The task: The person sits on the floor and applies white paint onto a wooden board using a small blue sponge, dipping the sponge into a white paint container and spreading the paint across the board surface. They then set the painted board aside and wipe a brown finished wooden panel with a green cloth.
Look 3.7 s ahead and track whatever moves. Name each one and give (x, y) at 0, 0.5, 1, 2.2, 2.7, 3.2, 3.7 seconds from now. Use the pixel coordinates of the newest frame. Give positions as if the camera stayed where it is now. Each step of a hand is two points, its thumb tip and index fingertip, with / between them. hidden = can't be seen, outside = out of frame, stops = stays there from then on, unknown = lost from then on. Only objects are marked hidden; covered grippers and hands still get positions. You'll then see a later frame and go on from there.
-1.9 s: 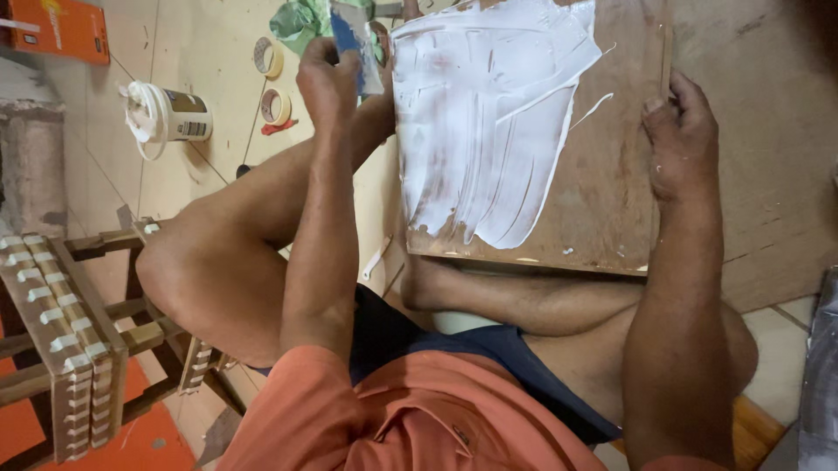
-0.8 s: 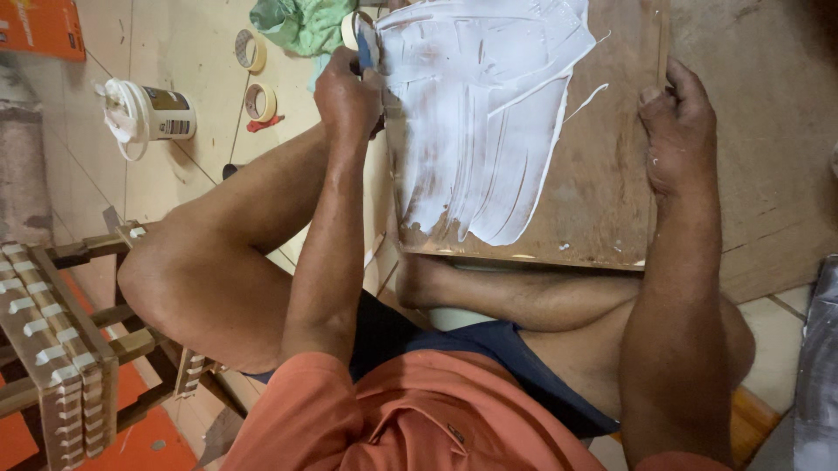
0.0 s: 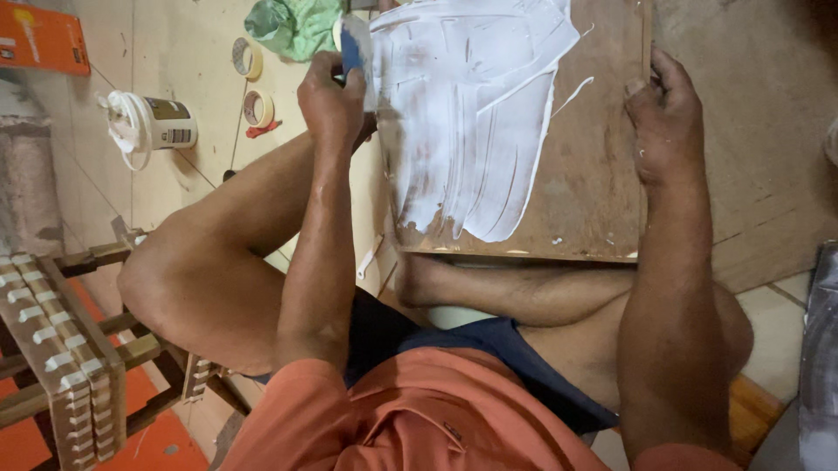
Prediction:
blue paint spreader: (355, 55) (400, 26) (597, 82) hidden outside (497, 76) outside
partly painted wooden board: (513, 118) (515, 124) (510, 123) (507, 119) (491, 121) (498, 116) (497, 114)
left hand: (354, 70)/(345, 60) (400, 45)/(396, 36) (565, 125)/(575, 104) outside (545, 35)/outside (489, 82)/(487, 69) outside
right hand: (630, 84)/(645, 50) (630, 91)/(641, 51) (663, 78)/(654, 59) (636, 89)/(630, 64) (629, 84)/(618, 62) (632, 86)/(626, 58) (628, 83)/(626, 57)

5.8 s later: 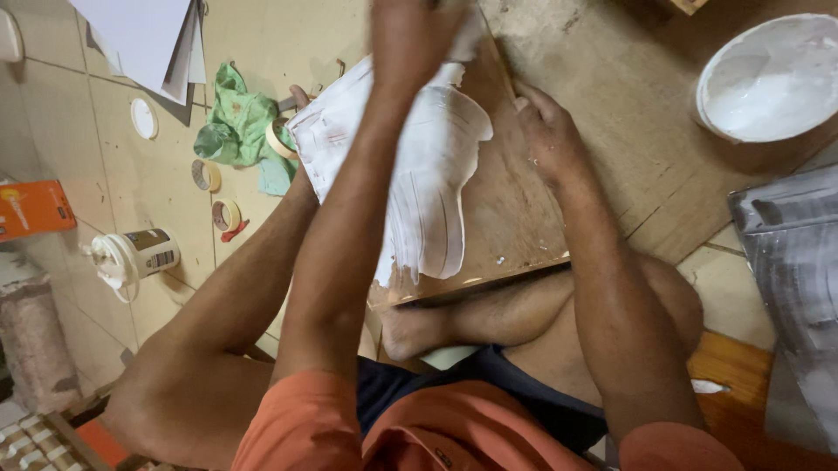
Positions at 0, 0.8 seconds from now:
left hand: outside (311, 173)/(305, 163)
right hand: (520, 102)/(515, 86) (534, 91)/(520, 76)

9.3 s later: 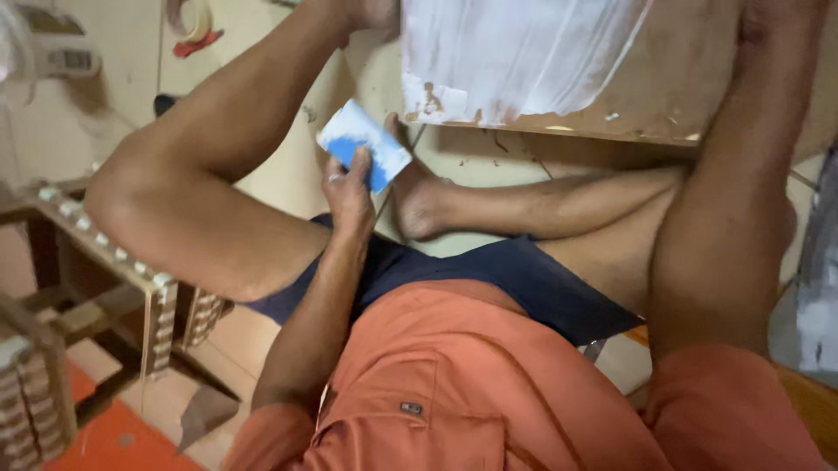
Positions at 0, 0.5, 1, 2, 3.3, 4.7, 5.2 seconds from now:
blue paint spreader: (364, 145) (431, 71) (401, 88) (414, 89) (402, 255) (485, 313) (495, 282)
open white paint tub: hidden hidden hidden outside (461, 287) (558, 279) (515, 251)
left hand: (364, 145)/(363, 138) (429, 90)/(421, 82) (401, 95)/(401, 93) (402, 84)/(404, 75) (386, 260)/(385, 227) (449, 309)/(459, 300) (452, 279)/(457, 272)

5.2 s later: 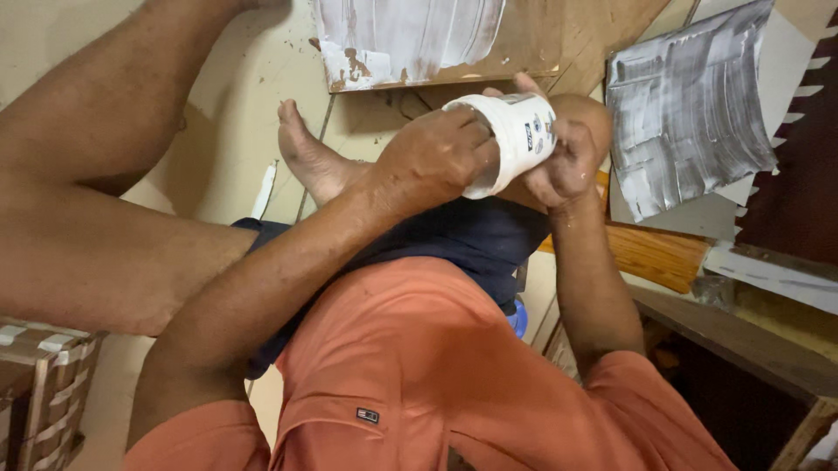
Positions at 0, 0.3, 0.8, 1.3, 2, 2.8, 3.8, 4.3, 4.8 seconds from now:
blue paint spreader: (517, 149) (501, 154) (492, 169) (472, 164) (427, 71) (409, 104) (386, 149) (306, 101) (320, 102)
open white paint tub: (504, 139) (501, 136) (489, 152) (494, 152) (602, 51) (605, 33) hidden hidden outside
left hand: (481, 161)/(489, 149) (475, 169)/(477, 166) (491, 178)/(488, 172) (473, 163)/(479, 157) (410, 88)/(404, 76) (386, 145)/(388, 136) (349, 176)/(351, 165) (289, 123)/(292, 114) (298, 116)/(306, 101)
right hand: (565, 118)/(519, 81) (564, 112)/(527, 83) (551, 129)/(520, 96) (553, 143)/(529, 103) (652, 73)/(640, 29) (636, 55)/(617, 21) unknown

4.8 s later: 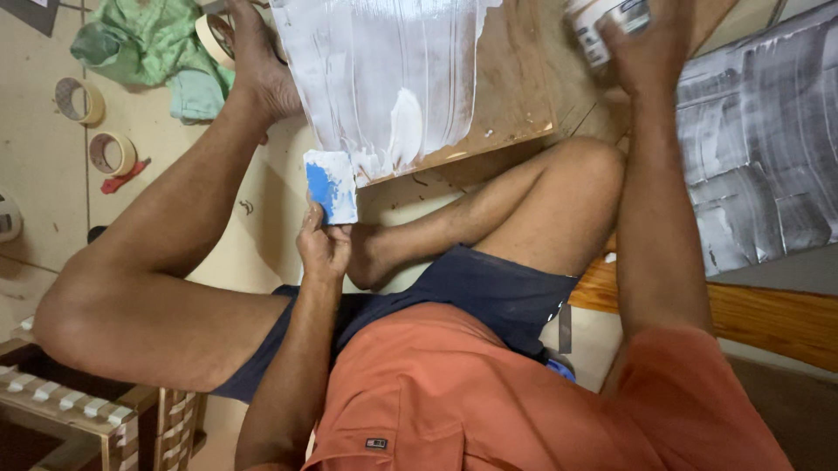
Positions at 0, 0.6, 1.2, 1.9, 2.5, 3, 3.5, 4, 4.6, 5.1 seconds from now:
blue paint spreader: (331, 186) (287, 116) (259, 91) (309, 103) (287, 65) (297, 63) (222, 73) (244, 92) (221, 66) (218, 113)
partly painted wooden board: (409, 63) (409, 63) (403, 34) (409, 23) (419, 19) (416, 22) (410, 24) stops
open white paint tub: (608, 24) outside outside hidden hidden hidden hidden hidden hidden hidden
left hand: (311, 201)/(321, 186) (264, 120)/(267, 110) (232, 96)/(240, 91) (312, 148)/(311, 139) (277, 82)/(260, 69) (298, 82)/(282, 83) (224, 79)/(211, 85) (226, 93)/(224, 106) (226, 66)/(213, 70) (223, 119)/(214, 128)
right hand: (596, 26)/outside (552, 22)/outside outside outside outside outside outside outside outside outside

